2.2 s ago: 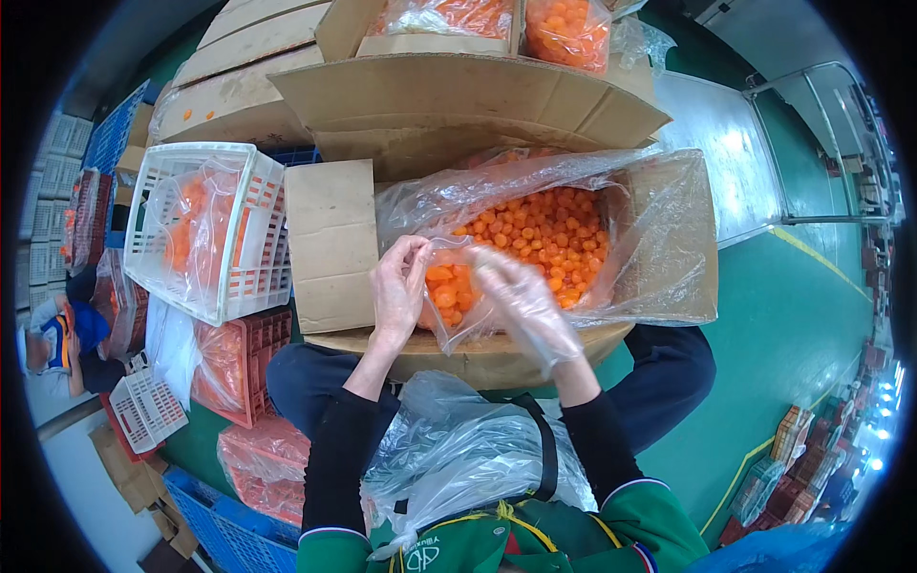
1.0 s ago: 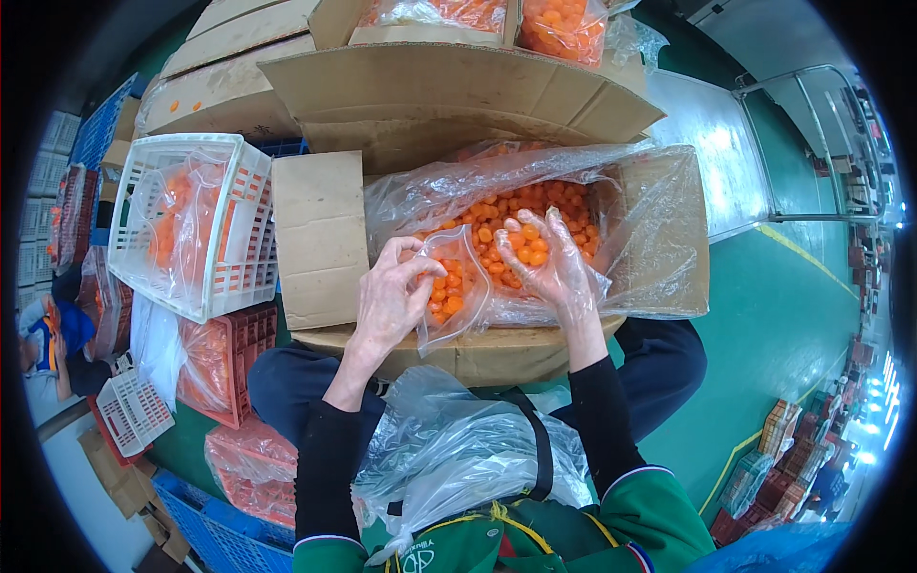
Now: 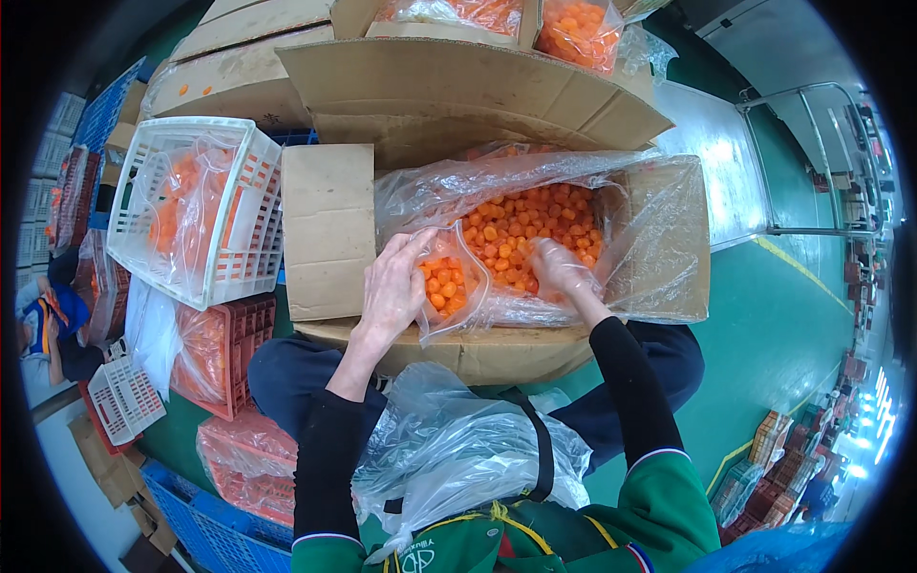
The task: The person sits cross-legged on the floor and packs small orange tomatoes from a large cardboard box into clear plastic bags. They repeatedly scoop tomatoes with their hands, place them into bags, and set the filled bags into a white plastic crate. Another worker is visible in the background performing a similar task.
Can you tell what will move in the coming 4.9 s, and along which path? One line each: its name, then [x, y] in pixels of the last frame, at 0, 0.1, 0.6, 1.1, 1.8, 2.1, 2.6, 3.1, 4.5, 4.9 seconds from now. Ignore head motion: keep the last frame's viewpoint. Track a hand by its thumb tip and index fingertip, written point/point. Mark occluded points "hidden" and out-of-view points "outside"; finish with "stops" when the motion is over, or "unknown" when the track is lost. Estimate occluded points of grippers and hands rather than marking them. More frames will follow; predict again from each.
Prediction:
handful of orange tomatoes: hidden [548, 240] [534, 244] [501, 252] hidden hidden hidden hidden hidden hidden
right hand: [522, 254]/[531, 253] [534, 237]/[530, 240] [571, 216]/[535, 214] [546, 216]/[504, 212] [481, 266]/[490, 241] [516, 227]/[515, 232] [560, 213]/[535, 206] [545, 223]/[529, 211] [463, 233]/[473, 216] [512, 209]/[500, 206]

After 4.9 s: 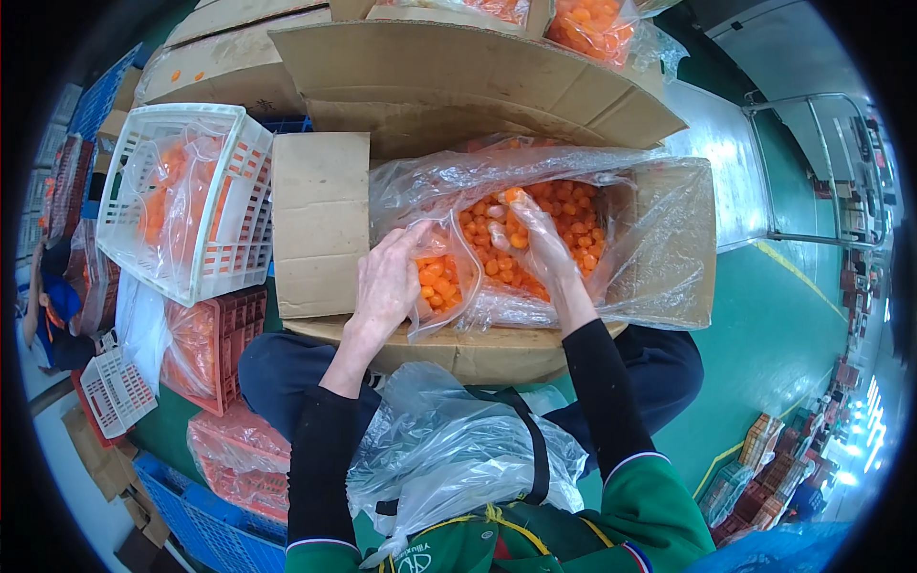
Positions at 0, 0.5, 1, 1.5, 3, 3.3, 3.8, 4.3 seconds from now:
handful of orange tomatoes: [513, 222] [480, 261] hidden hidden hidden hidden hidden hidden
handful of orange tomatoes: hidden hidden hidden [545, 251] [558, 235] [548, 245] [468, 271] hidden
right hand: [515, 204]/[502, 201] [479, 250]/[459, 228] [515, 265]/[534, 252] [539, 229]/[530, 237] [550, 219]/[549, 219] [578, 214]/[540, 208] [501, 231]/[461, 226] [478, 255]/[495, 241]

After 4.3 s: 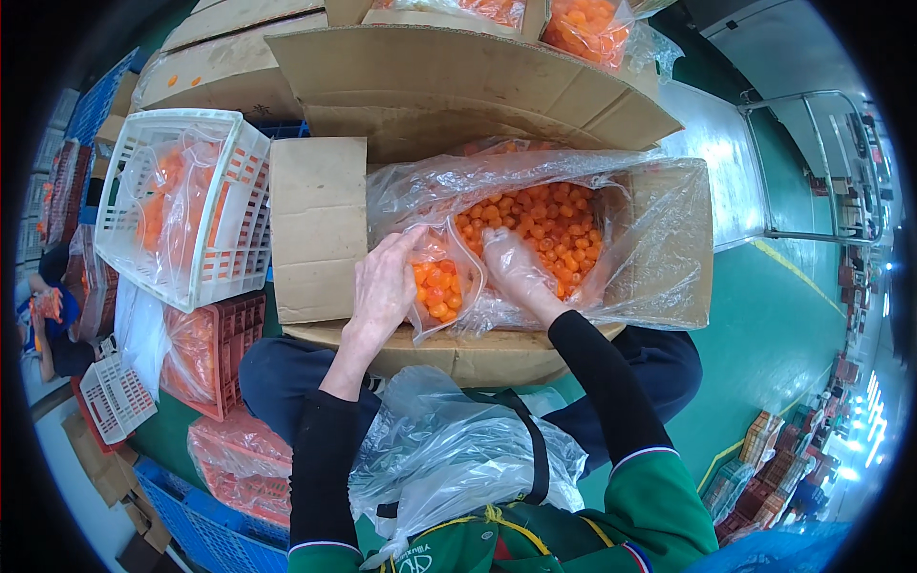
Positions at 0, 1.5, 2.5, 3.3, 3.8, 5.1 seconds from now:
right hand: [476, 258]/[493, 244] [496, 273]/[512, 256] [528, 234]/[525, 235] [584, 201]/[581, 204] [567, 218]/[573, 218] [500, 241]/[499, 248]

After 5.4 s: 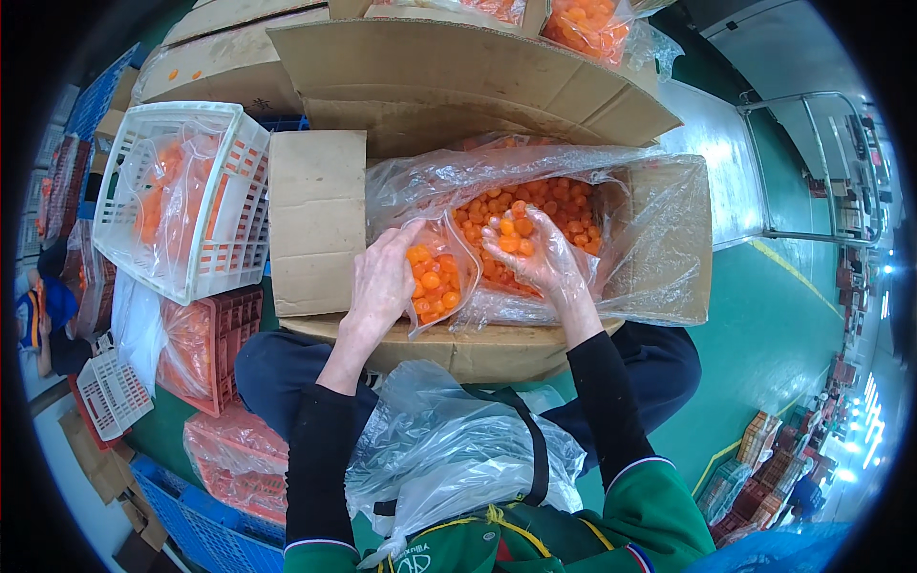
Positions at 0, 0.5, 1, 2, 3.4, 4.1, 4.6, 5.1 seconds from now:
clear zip bag of tomatoes: [438, 276] [439, 277] [438, 283] [438, 269] [401, 263] [228, 217] [71, 175] [130, 211]
handful of orange tomatoes: [514, 232] [512, 231] [481, 242] hidden hidden hidden hidden hidden
left hand: [397, 261]/[417, 223] [399, 260]/[418, 222] [396, 261]/[419, 221] [403, 251]/[391, 220] [418, 289]/[391, 259] [118, 169]/[131, 162] [46, 188]/[50, 183] [101, 230]/[102, 224]
right hand: [530, 211]/[516, 209] [541, 208]/[517, 199] [512, 219]/[484, 209] [470, 265]/[476, 267] [411, 276]/[408, 268] [583, 274]/[585, 260] [591, 272]/[586, 259] [594, 273]/[588, 259]

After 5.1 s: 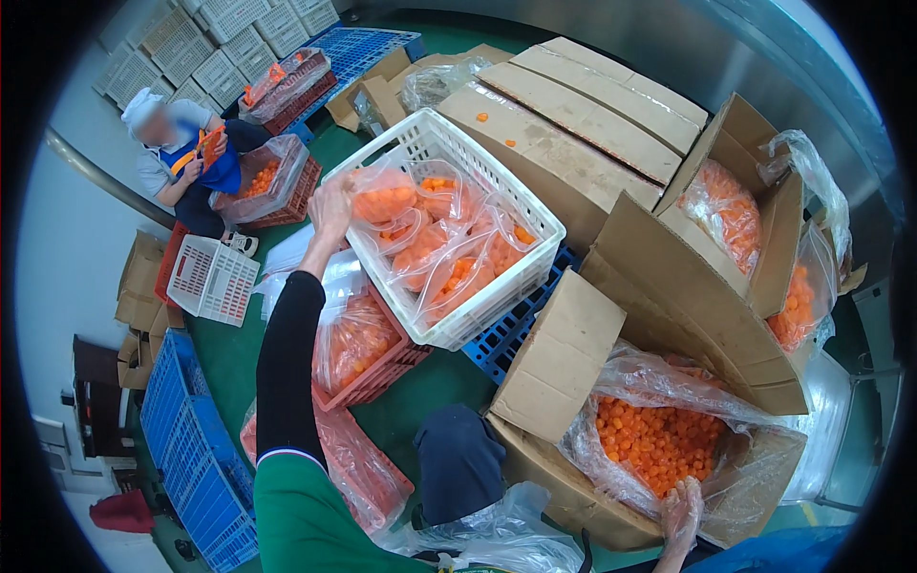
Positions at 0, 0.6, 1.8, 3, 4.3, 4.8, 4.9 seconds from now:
clear zip bag of tomatoes: [383, 198] [385, 169] [414, 163] stops
stack of clear plastic bags: [332, 284] [332, 284] [332, 284] [332, 284] [315, 294] [308, 311] [305, 316]
left hand: [346, 186]/[349, 182] [349, 127]/[351, 126] [387, 128]/[388, 127] [328, 319]/[312, 295] [307, 324]/[298, 321] [273, 304]/[272, 298] [261, 289]/[262, 282]
right hand: [693, 491]/[694, 479] [697, 503]/[693, 496] [697, 500]/[690, 492] [711, 484]/[713, 473] stops

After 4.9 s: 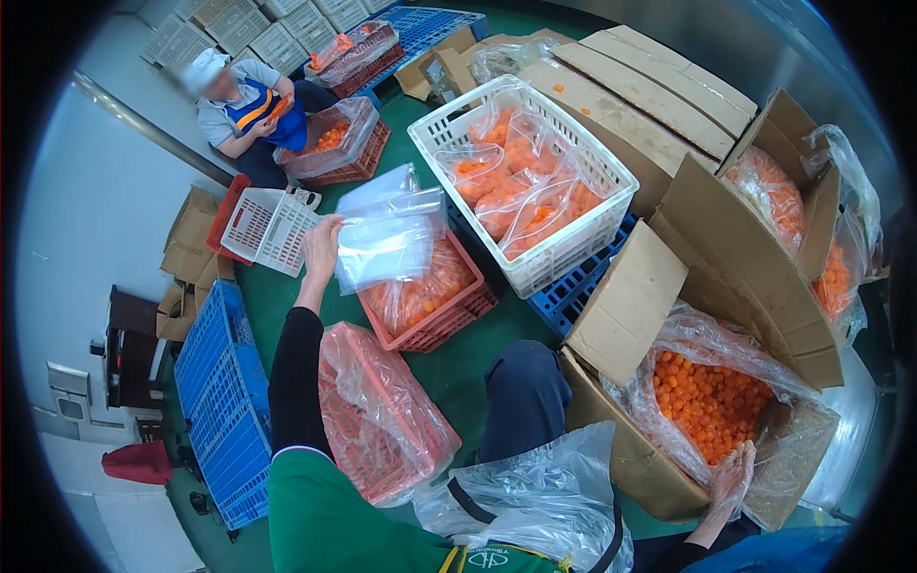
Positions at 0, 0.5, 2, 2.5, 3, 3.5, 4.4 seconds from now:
empty clear plastic bag: [384, 244] [345, 199] [373, 261] [385, 268] [378, 272] hidden hidden
stack of clear plastic bags: [384, 249] [393, 271] [412, 275] [400, 271] stops
left hand: [338, 224]/[340, 218] [306, 166]/[307, 160] [408, 275]/[391, 256] [426, 303]/[412, 285] [415, 309]/[404, 289] [428, 295]/[423, 277] [534, 329]/[534, 311]

